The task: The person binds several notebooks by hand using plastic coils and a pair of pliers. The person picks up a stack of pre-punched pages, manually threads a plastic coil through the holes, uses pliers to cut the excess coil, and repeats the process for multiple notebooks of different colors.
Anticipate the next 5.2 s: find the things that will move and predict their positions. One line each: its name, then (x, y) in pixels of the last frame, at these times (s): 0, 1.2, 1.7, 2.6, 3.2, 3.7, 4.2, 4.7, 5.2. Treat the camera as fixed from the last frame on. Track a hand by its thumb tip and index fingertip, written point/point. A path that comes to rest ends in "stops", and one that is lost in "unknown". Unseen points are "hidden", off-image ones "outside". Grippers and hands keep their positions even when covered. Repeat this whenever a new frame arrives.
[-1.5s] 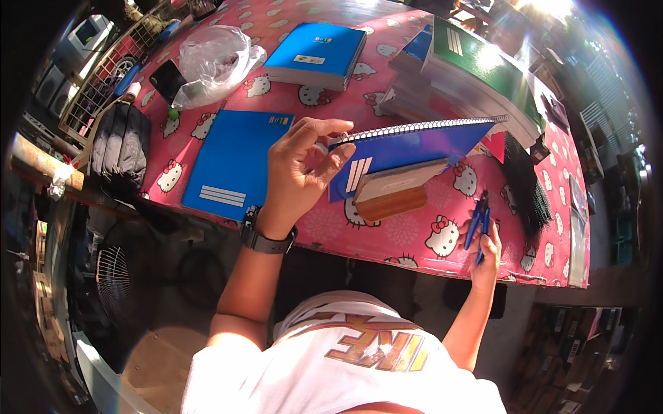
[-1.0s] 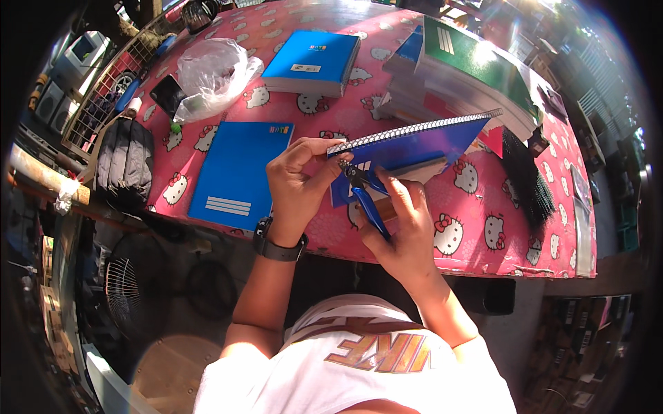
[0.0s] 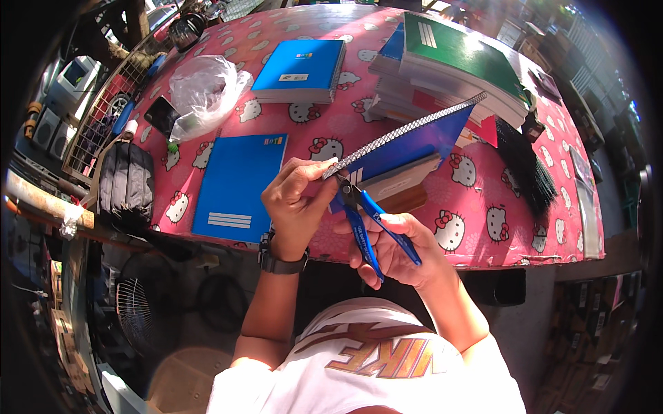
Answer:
dark blue spiral notebook: (409, 148) (241, 192) (241, 190) (236, 186) stops
green notebook: (463, 57) (463, 57) (463, 57) (461, 56) (413, 97) (383, 101) (365, 154) (348, 168) (343, 172)
blue-handled pliers: (368, 220) (495, 218) stops
left hand: (333, 177)/(328, 166) (296, 162)/(268, 135) (219, 177)/(197, 166) (208, 181)/(189, 171) (340, 94)/(362, 93) (333, 130)/(331, 106) (298, 173)/(288, 152) (251, 122)/(257, 110) (250, 118)/(262, 106)
right hand: (385, 220)/(339, 225) (491, 218)/(498, 203) (283, 238)/(280, 211) (446, 68)/(445, 52) (428, 144)/(415, 132) (448, 139)/(444, 128) (412, 194)/(412, 176) (427, 176)/(419, 160) (496, 170)/(505, 165)

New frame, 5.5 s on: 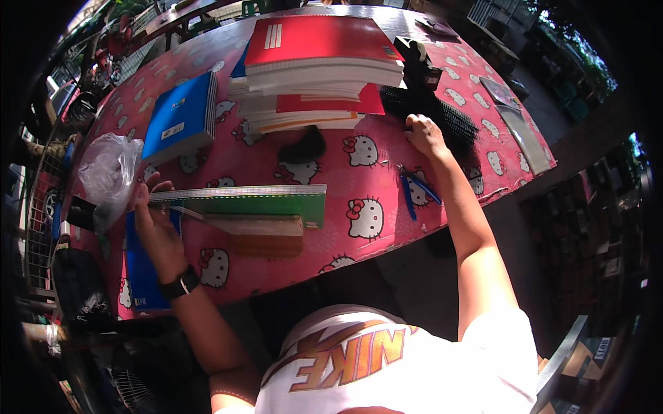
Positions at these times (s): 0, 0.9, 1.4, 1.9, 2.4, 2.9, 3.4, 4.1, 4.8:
green notebook: (240, 204) (234, 196) (234, 199) (231, 198) (223, 204) (222, 212) (224, 204) (222, 212) (222, 201)
black plastic coil: hidden (436, 126) (413, 195) (378, 173) (367, 180) (366, 199) (363, 185) (362, 210) (384, 222)
black rubber pad: (302, 145) (302, 145) (302, 145) (302, 145) (302, 145) (302, 145) (302, 145) (302, 145) (323, 159)
left hand: (137, 191)/(150, 175) (332, 186)/(318, 159) (329, 183)/(318, 154) (334, 193)/(318, 155) (315, 200)/(319, 191) (310, 219)/(315, 213) (316, 192)/(314, 188) (328, 212)/(325, 196) (329, 208)/(319, 198)
right hand: (404, 135)/(409, 127) (434, 98)/(428, 90) (397, 156)/(377, 140) (357, 179)/(347, 166) (349, 189)/(342, 178) (353, 210)/(342, 206) (355, 197)/(340, 182) (338, 193)/(349, 185) (310, 174)/(312, 151)

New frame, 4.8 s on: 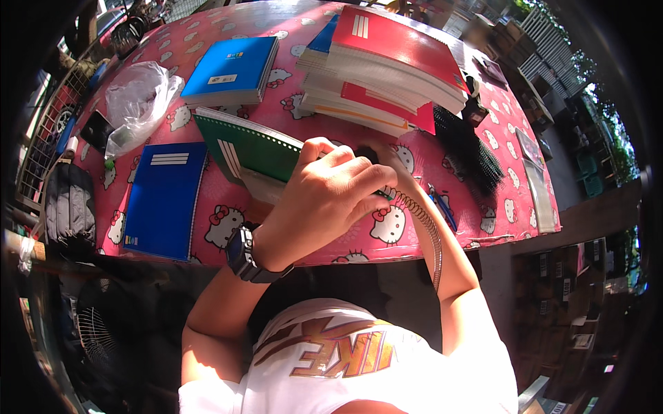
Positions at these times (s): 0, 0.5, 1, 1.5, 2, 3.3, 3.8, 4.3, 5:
green notebook: (280, 158) (285, 155) (285, 158) (288, 172) (292, 173) (301, 173) (292, 166) stops
black plastic coil: (430, 228) (445, 206) (448, 211) (454, 225) (431, 215) (404, 190) (392, 189) (381, 178) (343, 166)
black rubber pad: (367, 155) (405, 191) (414, 183) (409, 155) (403, 147) (334, 143) (307, 135) (313, 126) (258, 124)
left hand: (384, 200)/(378, 188) (379, 184)/(380, 173) (366, 172)/(376, 164) (358, 178)/(345, 160) (356, 176)/(338, 154) (327, 173)/(296, 139) (328, 176)/(289, 97) (304, 153)/(242, 77) (241, 136)/(220, 110)
right hand: (351, 166)/(356, 144) (412, 200)/(401, 177) (438, 196)/(406, 164) (462, 162)/(401, 150) (435, 150)/(390, 143) (363, 135)/(345, 143) (346, 136)/(323, 135) (325, 110)/(313, 119) (296, 112)/(288, 115)

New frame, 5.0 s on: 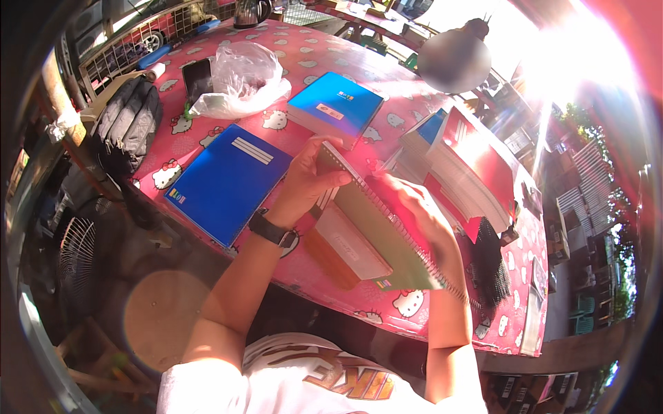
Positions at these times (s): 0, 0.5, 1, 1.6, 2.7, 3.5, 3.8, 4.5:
green notebook: (373, 219) (374, 223) (378, 224) (386, 228) (413, 221) (410, 216) (417, 222) (414, 220)
blue-handled pliers: hidden hidden hidden hidden (412, 289) (365, 250) (366, 278) (438, 289)
black plastic coil: (414, 243) (405, 230) (403, 223) (404, 217) (420, 206) (415, 200) (422, 206) (420, 206)
black rubber pad: (383, 184) (375, 174) (371, 169) hidden hidden hidden hidden hidden
left hand: (348, 178)/(340, 146) (341, 172)/(336, 138) (333, 166)/(335, 145) (343, 192)/(344, 163) (368, 207)/(366, 193) (358, 210)/(365, 195) (366, 218)/(371, 204) (359, 214)/(358, 197)
right hand: (406, 188)/(388, 182) (393, 174)/(377, 169) (389, 162)/(374, 162) (408, 213)/(408, 194) (409, 305)/(415, 273) (360, 282)/(381, 240) (364, 278)/(365, 260) (428, 302)/(441, 284)

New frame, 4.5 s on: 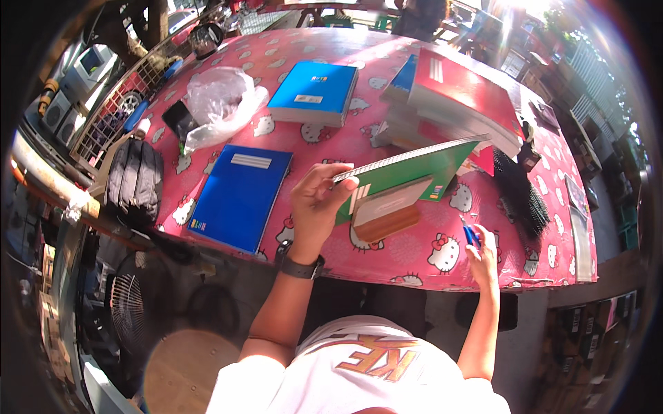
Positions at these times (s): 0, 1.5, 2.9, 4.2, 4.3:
blue-handled pliers: (470, 234) (360, 213) (459, 228) (470, 249) (470, 249)
right hand: (466, 250)/(473, 228) (361, 244)/(379, 197) (444, 243)/(463, 219) (475, 179)/(472, 167) (484, 160)/(475, 148)

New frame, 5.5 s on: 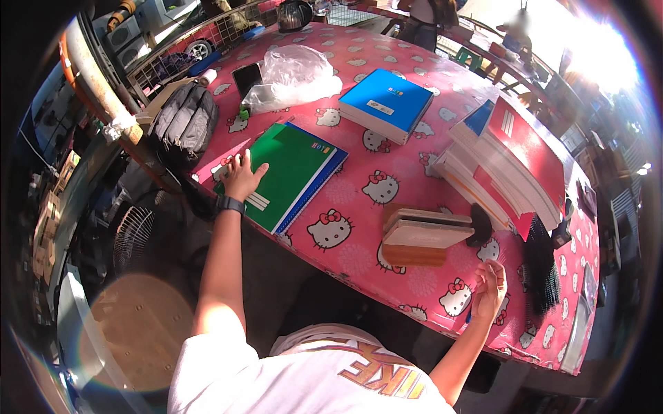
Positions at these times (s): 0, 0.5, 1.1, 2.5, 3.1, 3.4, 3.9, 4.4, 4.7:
red notebook: (526, 148) (526, 148) (526, 148) (526, 148) (526, 148) (526, 148) (527, 150) (527, 150) (421, 186)
left hand: (261, 161)/(243, 148) (271, 138)/(259, 132) (285, 124)/(279, 125) (233, 180)/(229, 173) (221, 208)/(224, 181) (222, 205)/(226, 180) (305, 187)/(311, 171) (400, 213)/(408, 196) (381, 191)/(396, 189)
right hand: (490, 267)/(490, 260) (470, 264)/(470, 257) (464, 265)/(463, 259) (324, 184)/(348, 166) (326, 167)/(323, 150) (329, 172)/(328, 149) (505, 162)/(516, 148) (517, 147)/(522, 151) (420, 255)/(418, 236)

